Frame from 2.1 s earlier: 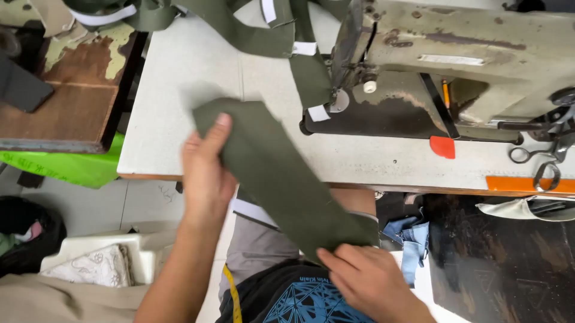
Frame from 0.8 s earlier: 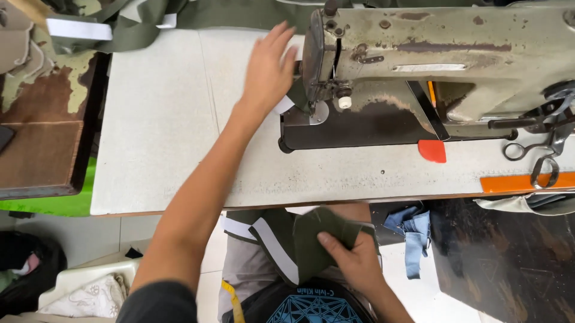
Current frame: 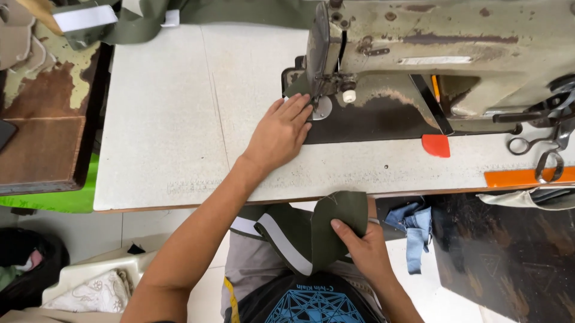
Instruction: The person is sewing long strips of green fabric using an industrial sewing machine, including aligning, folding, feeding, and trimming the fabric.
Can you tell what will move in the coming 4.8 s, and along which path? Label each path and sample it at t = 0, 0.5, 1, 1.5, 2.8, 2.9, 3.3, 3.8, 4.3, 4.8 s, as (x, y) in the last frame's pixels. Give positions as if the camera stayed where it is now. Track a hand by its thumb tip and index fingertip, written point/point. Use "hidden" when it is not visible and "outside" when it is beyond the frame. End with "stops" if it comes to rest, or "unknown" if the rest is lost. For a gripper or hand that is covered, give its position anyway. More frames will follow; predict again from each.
green fabric strip with white tape: (322, 235) (317, 234) (317, 231) (318, 236) (306, 249) (301, 248) (298, 219) (302, 184) stops
left hand: (310, 124)/(312, 106) (311, 125)/(312, 107) (310, 124)/(311, 104) (338, 203)/(337, 188) (345, 187)/(350, 178) (337, 190)/(345, 181) (316, 149)/(320, 144) (315, 116)/(314, 117) (314, 119)/(309, 115) (310, 121)/(309, 107)
right hand: (334, 224)/(329, 224) (329, 222)/(324, 222) (331, 217)/(329, 216) (326, 208)/(324, 219) (334, 204)/(334, 203) (327, 204)/(327, 204) (322, 187)/(320, 187) (320, 153)/(320, 161) (312, 151)/(314, 132) (312, 137)/(313, 119)

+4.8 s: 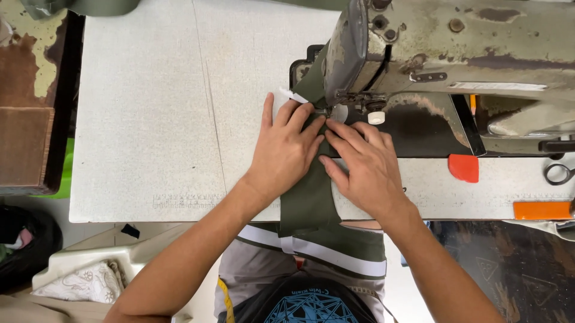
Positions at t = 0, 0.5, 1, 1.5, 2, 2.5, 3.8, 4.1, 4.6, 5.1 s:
green fabric strip with white tape: (308, 202) (310, 197) (308, 219) (311, 263) (308, 253) (307, 245) (305, 192) (305, 188) (306, 196) (309, 217)
left hand: (321, 135)/(321, 117) (320, 125)/(322, 107) (294, 251)/(263, 208) outside/(316, 320) (314, 313)/(315, 300) (332, 210)/(334, 188) (326, 143)/(323, 112) (326, 128)/(320, 97) (307, 262)/(290, 224) (321, 299)/(321, 287)
right hand: (322, 156)/(326, 135) (326, 149)/(330, 129) (349, 256)/(349, 245) (337, 252)/(332, 249) (329, 240)/(325, 251) (328, 235)/(330, 239) (318, 174)/(326, 159) (319, 163)/(327, 143) (344, 265)/(347, 250) (331, 244)/(330, 240)

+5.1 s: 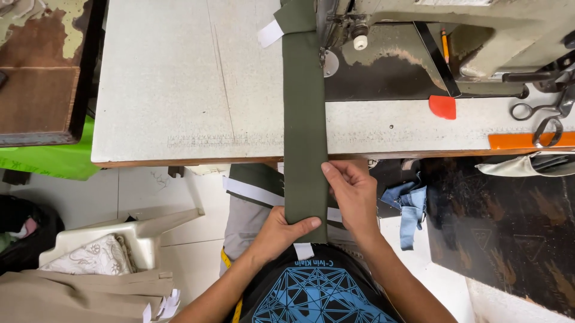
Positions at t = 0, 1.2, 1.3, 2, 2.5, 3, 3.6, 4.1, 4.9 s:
green fabric strip with white tape: (305, 135) (301, 91) (302, 89) (303, 77) (301, 67) (304, 62) (305, 63) (306, 59) (303, 43)
left hand: (319, 223)/(319, 215) (321, 134)/(316, 111) (321, 130)/(316, 107) (321, 105)/(315, 78) (319, 89)/(313, 60) (312, 102)/(307, 77) (325, 128)/(323, 108) (330, 139)/(330, 117) (326, 123)/(320, 91)
right hand: (326, 165)/(325, 165) (317, 158)/(323, 143) (313, 158)/(322, 140) (308, 127)/(323, 112) (309, 113)/(322, 96) (345, 132)/(338, 133) (331, 149)/(322, 161) (331, 148)/(325, 171) (327, 135)/(328, 130)

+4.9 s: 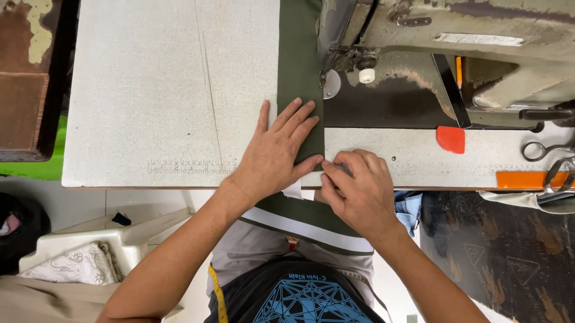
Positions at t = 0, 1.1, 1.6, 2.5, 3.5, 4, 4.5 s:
green fabric strip with white tape: (300, 72) (299, 32) (301, 14) (296, 0) stops
green fabric strip with white tape: (301, 220) (301, 220) (301, 220) (263, 217) (280, 277) (282, 267) (376, 317)
left hand: (323, 157)/(318, 120) (320, 107)/(315, 67) (320, 87)/(317, 47) (214, 194)/(210, 192) (180, 280)/(241, 253) (272, 180)/(277, 180) (396, 184)/(403, 174)
right hand: (323, 172)/(324, 166) (323, 130)/(325, 109) (326, 129)/(331, 109) (281, 215)/(289, 191) (308, 247)/(303, 224) (303, 233)/(297, 203) (402, 163)/(405, 144)

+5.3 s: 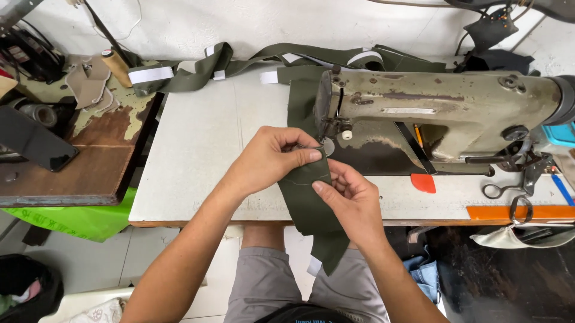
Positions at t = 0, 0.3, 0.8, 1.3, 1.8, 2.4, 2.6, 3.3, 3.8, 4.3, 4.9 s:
green fabric strip with white tape: (314, 211) (301, 209) (298, 210) (298, 211) (303, 214) (307, 207) (307, 207) (306, 203) (307, 200) (308, 202) (309, 217)
left hand: (319, 157)/(321, 150) (304, 145)/(305, 142) (310, 156)/(308, 154) (312, 165)/(315, 162) (325, 169)/(321, 167) (324, 156)/(318, 154) (319, 155)/(316, 150) (318, 161)/(318, 150) (319, 151)/(317, 144) (318, 158)/(317, 138) (319, 271)/(318, 259)
right hand: (315, 183)/(319, 161) (309, 187)/(322, 159) (307, 174)/(309, 166) (311, 177)/(308, 173) (322, 197)/(324, 177) (316, 184)/(319, 168) (316, 187)/(319, 171) (316, 185)/(321, 168) (315, 173)/(321, 158) (316, 172)/(318, 155) (337, 237)/(338, 223)

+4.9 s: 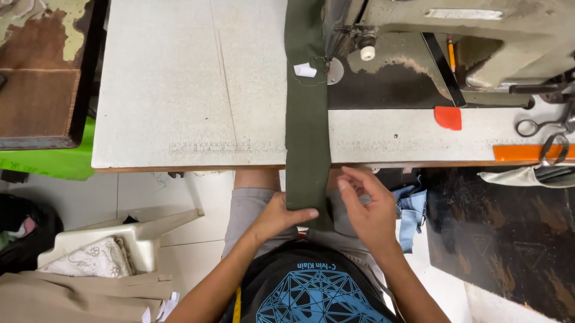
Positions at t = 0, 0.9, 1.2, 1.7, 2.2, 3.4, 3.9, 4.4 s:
green fabric strip with white tape: (307, 157) (308, 169) (308, 165) (309, 151) (310, 136) (306, 117) (311, 113) (308, 131)
left hand: (318, 216)/(316, 202) (322, 232)/(321, 227) (310, 234)/(300, 215) (328, 144)/(314, 103) (330, 125)/(314, 85) (331, 77)/(317, 39) (308, 212)/(286, 185) (313, 215)/(311, 206)
right hand: (341, 183)/(343, 167) (326, 173)/(322, 176) (329, 174)/(325, 185) (324, 172)/(328, 166) (325, 155)/(325, 141) (314, 112)/(325, 95) (353, 181)/(349, 173) (342, 184)/(332, 179)

